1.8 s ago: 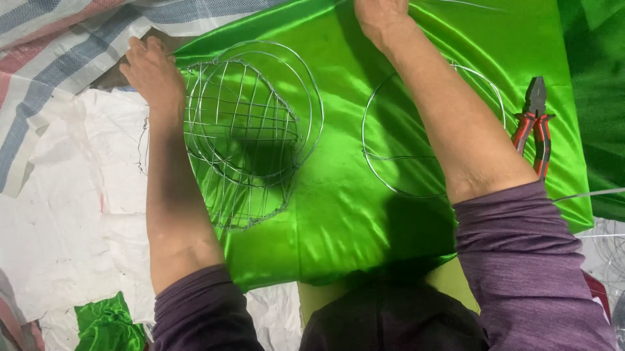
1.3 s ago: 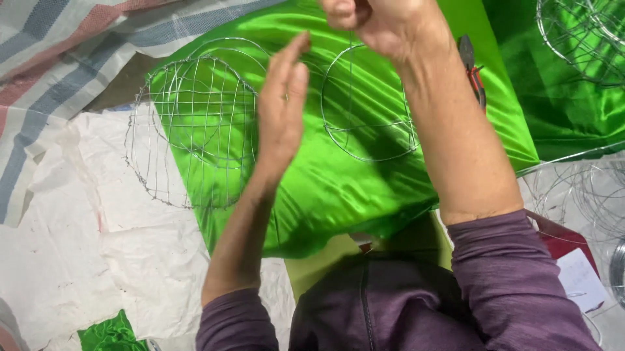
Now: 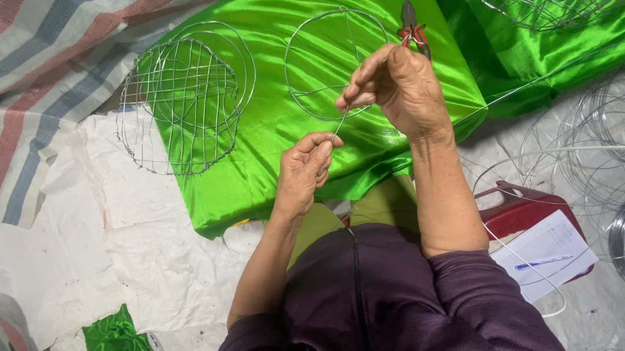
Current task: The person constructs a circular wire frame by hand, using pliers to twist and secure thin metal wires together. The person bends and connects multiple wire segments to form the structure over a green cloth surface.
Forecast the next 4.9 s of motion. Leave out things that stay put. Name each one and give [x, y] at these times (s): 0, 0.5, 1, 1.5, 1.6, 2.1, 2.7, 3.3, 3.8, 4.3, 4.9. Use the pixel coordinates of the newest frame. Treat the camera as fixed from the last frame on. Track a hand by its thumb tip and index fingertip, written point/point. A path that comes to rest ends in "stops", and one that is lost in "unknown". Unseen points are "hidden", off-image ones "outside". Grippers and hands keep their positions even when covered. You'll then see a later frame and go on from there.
thin wire segment with hooked end: [339, 127] [341, 148] [345, 125] [343, 123] [331, 131] [282, 111] [284, 89] [285, 70] [272, 82] [279, 92] [387, 84]
left hand: [329, 146]/[339, 143] [334, 159]/[344, 154] [343, 127]/[354, 121] [343, 108]/[352, 110] [335, 107]/[341, 107] [221, 18]/[213, 13] [226, 33]/[229, 29] [234, 20]/[231, 21] [211, 31]/[221, 33] [235, 32]/[241, 40] [288, 67]/[277, 64]
right hand: [390, 52]/[362, 78] [384, 68]/[368, 95] [367, 60]/[351, 74] [365, 62]/[350, 68] [389, 44]/[380, 36] [368, 75]/[374, 53] [297, 109]/[285, 86] [288, 76]/[279, 68] [289, 103]/[280, 86] [294, 107]/[283, 94] [382, 69]/[376, 61]

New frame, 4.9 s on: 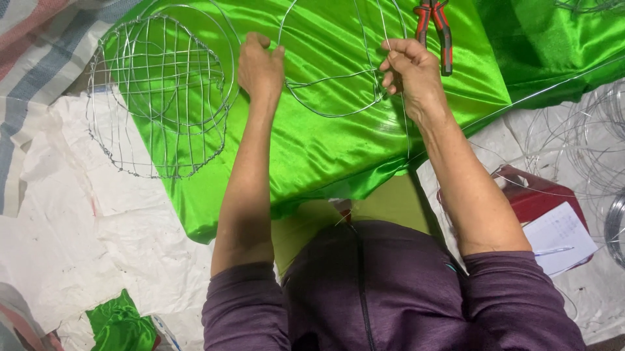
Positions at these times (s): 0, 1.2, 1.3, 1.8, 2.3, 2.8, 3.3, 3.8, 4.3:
wire ring with cross wires: [343, 52] [309, 124] [312, 127] [296, 181] [338, 206] [340, 217] [285, 195] [274, 187] [257, 176]
thin wire segment with hooked end: [396, 73] [430, 89] [438, 90] [355, 170] [301, 222] [293, 206] [257, 198] [247, 200] [230, 197]
left hand: [281, 49]/[269, 44] [208, 138]/[204, 114] [221, 158]/[218, 129] [226, 207]/[218, 186] [266, 198]/[269, 180] [281, 197]/[277, 189] [202, 207]/[199, 199] [191, 203]/[189, 202] [178, 207]/[178, 201]
right hand: [392, 54]/[385, 45] [412, 91]/[400, 96] [420, 96]/[405, 102] [436, 143]/[417, 111] [321, 207]/[305, 195] [308, 210]/[292, 200] [384, 173]/[388, 133] [354, 167]/[354, 129] [329, 185]/[345, 144]

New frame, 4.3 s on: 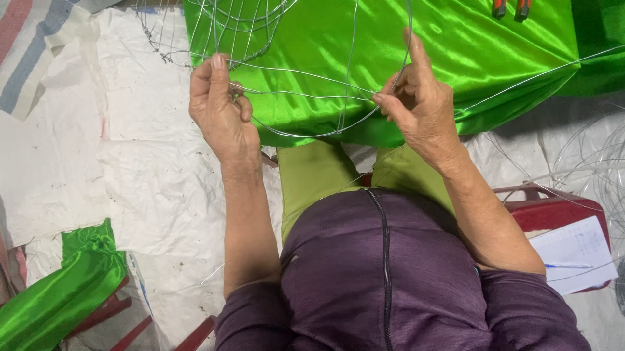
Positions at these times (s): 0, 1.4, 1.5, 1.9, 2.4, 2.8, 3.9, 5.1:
wire ring with cross wires: [312, 44] [370, 45] [372, 46] [337, 39] [322, 22] [326, 25] [336, 32] outside
thin wire segment with hooked end: [273, 69] [324, 60] [325, 57] [304, 49] [287, 41] [292, 38] [321, 12] outside
left hand: [217, 64]/[218, 61] [284, 51]/[284, 49] [285, 50]/[287, 49] [249, 40]/[253, 40] [235, 32]/[239, 32] [237, 35]/[237, 32] [249, 32]/[245, 19] [267, 55]/[268, 49]
right hand: [376, 94]/[413, 34] [316, 68]/[313, 79] [317, 67]/[313, 74] [388, 38]/[393, 13] [394, 63]/[397, 68] [398, 59]/[410, 24] [411, 64]/[415, 66] [383, 77]/[383, 71]

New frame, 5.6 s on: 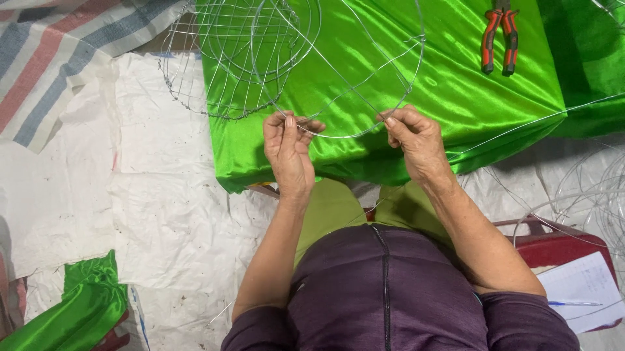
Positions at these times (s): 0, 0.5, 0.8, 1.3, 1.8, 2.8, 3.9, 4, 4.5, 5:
wire ring with cross wires: [337, 54] [334, 63] [332, 67] [324, 71] [318, 65] [320, 81] [333, 80] [334, 82] [354, 102] [302, 79]
thin wire segment with hooked end: [322, 59] [297, 75] [295, 76] [288, 82] [313, 89] [295, 99] [302, 119] [301, 121] [309, 153] [278, 149]
left hand: [289, 118]/[286, 109] [248, 62]/[243, 39] [245, 49]/[244, 37] [237, 45]/[238, 47] [251, 61]/[256, 64] [254, 81]/[257, 86] [236, 92]/[239, 87] [230, 95]/[233, 87] [233, 115]/[234, 109] [196, 130]/[200, 121]
right hand: [386, 118]/[384, 113] [386, 128]/[386, 134] [385, 130]/[386, 136] [381, 133]/[377, 131] [399, 114]/[402, 91] [342, 111]/[337, 107] [399, 99]/[383, 83] [400, 108]/[389, 86] [419, 108]/[412, 109] [472, 99]/[403, 83]

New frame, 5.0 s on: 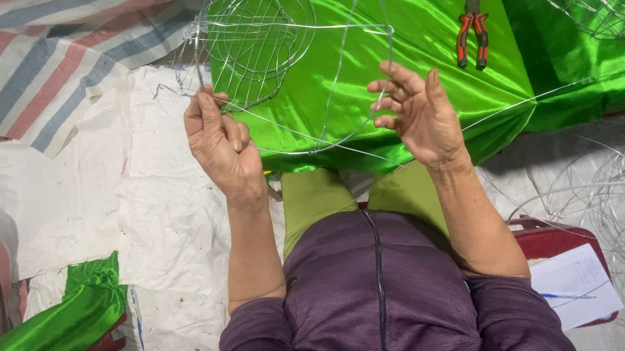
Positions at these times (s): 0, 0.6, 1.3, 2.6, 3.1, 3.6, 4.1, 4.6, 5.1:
wire ring with cross wires: [295, 60] [296, 63] [303, 68] [308, 58] [306, 61] [290, 61] [303, 62] [313, 72] [317, 75]
thin wire segment with hooked end: [273, 123] [271, 111] [289, 32] [274, 78] [278, 76] [280, 71] [297, 75] [310, 78] [315, 83]
left hand: [203, 101]/[207, 93] [209, 92]/[211, 84] [227, 48]/[231, 43] [227, 71]/[224, 64] [242, 81]/[226, 58] [213, 82]/[219, 72] [227, 90]/[235, 81] [240, 96]/[249, 91] [244, 101]/[253, 100]
right hand: [437, 72]/[384, 68] [352, 135]/[354, 136] [387, 15]/[386, 20] [373, 89]/[364, 91] [377, 78]/[361, 78] [374, 71]/[379, 52] [397, 70]/[385, 67] [401, 58]/[397, 59] [386, 70]/[388, 68]

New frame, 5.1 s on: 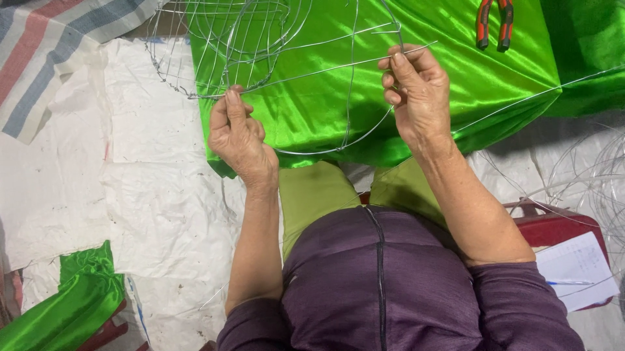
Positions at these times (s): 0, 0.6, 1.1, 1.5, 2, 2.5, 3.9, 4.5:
wire ring with cross wires: [314, 64] [319, 68] [323, 69] stops
thin wire segment with hooked end: [312, 73] [319, 75] stops
left hand: [230, 97]/[241, 95] [242, 98]/[246, 91] [241, 98]/[255, 98] [243, 100]/[256, 103] stops

